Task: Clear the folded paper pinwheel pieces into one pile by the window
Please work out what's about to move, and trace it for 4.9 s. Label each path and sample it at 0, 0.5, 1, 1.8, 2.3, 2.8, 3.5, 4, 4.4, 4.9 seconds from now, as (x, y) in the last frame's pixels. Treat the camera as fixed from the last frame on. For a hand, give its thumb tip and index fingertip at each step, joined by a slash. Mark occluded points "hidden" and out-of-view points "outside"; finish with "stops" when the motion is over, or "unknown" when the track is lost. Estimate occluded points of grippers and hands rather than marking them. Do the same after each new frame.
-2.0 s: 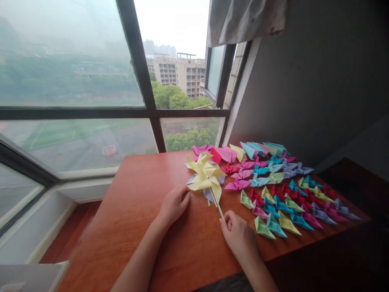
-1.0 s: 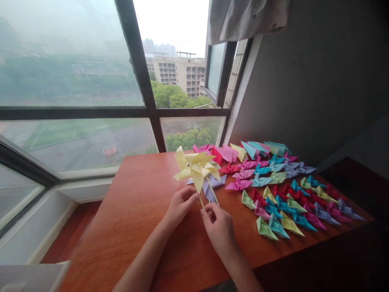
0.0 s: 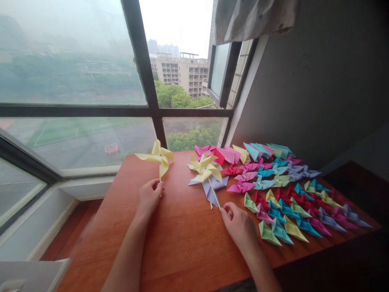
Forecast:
yellow paper pinwheel: (158, 157) (151, 165) (151, 164) (138, 165) (138, 164) (137, 164) (132, 164) stops
yellow paper pinwheel: (205, 168) (205, 168) (205, 168) (205, 168) (200, 168) (197, 170) (196, 169) (190, 164) (151, 155) (153, 156)
left hand: (163, 182)/(164, 182) (154, 186)/(150, 184) (156, 188)/(154, 194) (144, 187)/(143, 195) (151, 192)/(149, 196) (149, 188)/(151, 186) (144, 187)/(145, 186) (155, 186)/(155, 186) (157, 187)/(157, 190) (160, 188)/(160, 192)
right hand: (224, 209)/(225, 214) (221, 212)/(224, 217) (220, 209)/(224, 216) (223, 206)/(224, 213) (219, 202)/(221, 208) (220, 200)/(220, 199) (214, 200)/(212, 198) (209, 200)/(207, 199) (171, 181)/(169, 178) (192, 195)/(191, 193)

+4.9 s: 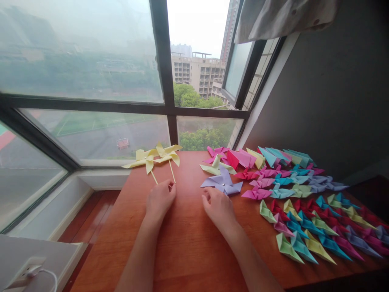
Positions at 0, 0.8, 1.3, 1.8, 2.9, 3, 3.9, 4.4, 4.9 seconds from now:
lavender paper pinwheel: (223, 184) (222, 184) (219, 179) (194, 147) (193, 156) stops
light green paper pinwheel: (216, 167) (216, 167) (216, 167) (216, 167) (216, 166) (210, 166) (133, 182) stops
left hand: (174, 185)/(173, 189) (181, 188)/(180, 191) (181, 188)/(181, 191) (180, 189)/(181, 191) (189, 192)/(190, 193) (189, 193)/(190, 194) (181, 224)/(182, 227) stops
right hand: (206, 196)/(204, 193) (236, 218)/(237, 223) (234, 217)/(234, 220) (200, 173)/(201, 175) (228, 208)/(224, 204) (225, 210)/(221, 206) (185, 189)/(184, 187) (219, 173)/(220, 168) (217, 174)/(216, 171)

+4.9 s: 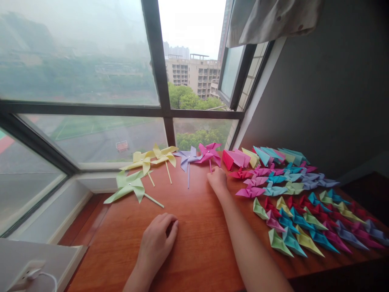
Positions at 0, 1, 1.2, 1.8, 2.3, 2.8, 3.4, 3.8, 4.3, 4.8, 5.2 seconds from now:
pink paper pinwheel: (208, 152) (112, 242) (117, 235) stops
left hand: (176, 222)/(176, 226) (191, 249)/(199, 246) (193, 246)/(198, 251) (211, 219)/(206, 226) (214, 220)/(209, 228) (242, 240)/(242, 219) (283, 265)/(277, 228) (282, 252)/(271, 211) (282, 253)/(274, 210) stops
right hand: (213, 174)/(211, 172) (164, 219)/(157, 215) (187, 212)/(180, 209) (233, 223)/(225, 220) (242, 242)/(233, 235) (373, 279)/(366, 267) (353, 253)/(350, 237) (308, 246)/(307, 220) (302, 238)/(302, 212) (302, 228)/(303, 206) (294, 222)/(293, 201)

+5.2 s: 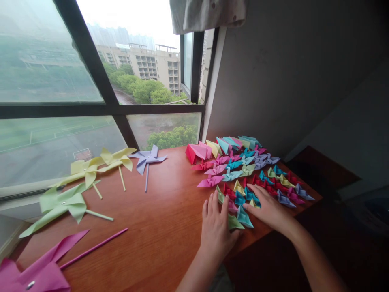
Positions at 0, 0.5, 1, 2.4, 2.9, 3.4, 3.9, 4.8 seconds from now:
bunch of green, blue, yellow and pink paper boats: (239, 205) (240, 205) (240, 205) (239, 204) (232, 206) (227, 209) (181, 215) (129, 206)
left hand: (236, 233)/(230, 197) (236, 231)/(230, 198) (236, 231)/(229, 197) (236, 232)/(229, 197) (238, 233)/(231, 198) (226, 234)/(228, 204) (181, 230)/(184, 205) (174, 221)/(178, 208)
right hand: (246, 202)/(246, 184) (265, 204)/(255, 187) (265, 213)/(252, 193) (244, 201)/(245, 186) (234, 199)/(232, 189) (230, 204)/(228, 196) (185, 205)/(182, 200) (224, 197)/(224, 188)

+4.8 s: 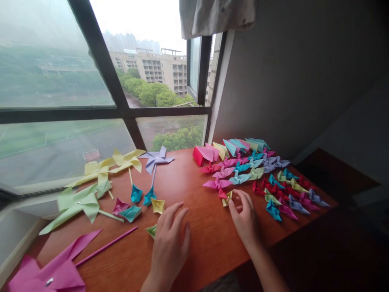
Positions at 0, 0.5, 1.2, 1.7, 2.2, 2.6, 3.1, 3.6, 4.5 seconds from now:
bunch of green, blue, yellow and pink paper boats: (140, 207) (138, 206) (133, 200) stops
red and yellow paper boat pair: (226, 197) (224, 200) (192, 198) (162, 182) stops
bunch of blue, purple, pink and green paper boats: (281, 206) (281, 206) (281, 206) (281, 206) (281, 206) (285, 202) (281, 202) (273, 202) (259, 215)
left hand: (184, 223)/(188, 210) (175, 217)/(178, 207) (166, 211)/(170, 205) (173, 217)/(179, 210) (203, 229)/(211, 217) (209, 235)/(219, 220) (210, 234)/(221, 219) (215, 236)/(222, 218) (257, 232)/(258, 203)
right hand: (233, 200)/(233, 191) (231, 204)/(228, 196) (196, 204)/(194, 191) (209, 210)/(203, 199) (312, 215)/(311, 205) (283, 200)/(285, 191) (280, 195)/(282, 186) (267, 197)/(267, 189) (258, 210)/(255, 204)

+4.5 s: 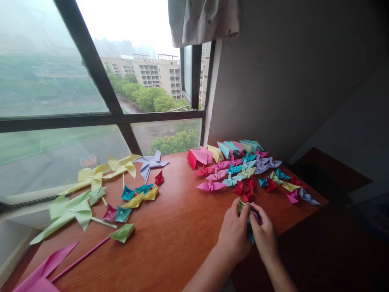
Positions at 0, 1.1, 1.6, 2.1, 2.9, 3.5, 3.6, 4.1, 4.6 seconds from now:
bunch of blue, purple, pink and green paper boats: (249, 216) (131, 205) stops
bunch of pink, blue and green paper cranes: (231, 180) (231, 180) (231, 180) (232, 180) (206, 189) (117, 182) stops
cluster of red paper boats: (245, 189) (245, 189) (245, 189) (245, 189) (208, 207) (159, 208) stops
left hand: (249, 233)/(250, 205) (180, 198)/(176, 180) (218, 204)/(213, 181) (223, 198)/(222, 177) (198, 203)/(202, 195) (125, 196)/(126, 189) (138, 198)/(138, 190) (209, 191)/(207, 173) (220, 188)/(212, 169)
right hand: (249, 211)/(248, 205) (225, 173)/(226, 166) (250, 175)/(252, 168) (247, 174)/(247, 168) (215, 186)/(212, 184) (173, 177)/(170, 174) (193, 178)/(191, 175) (239, 175)/(248, 167) (231, 167)/(233, 160)

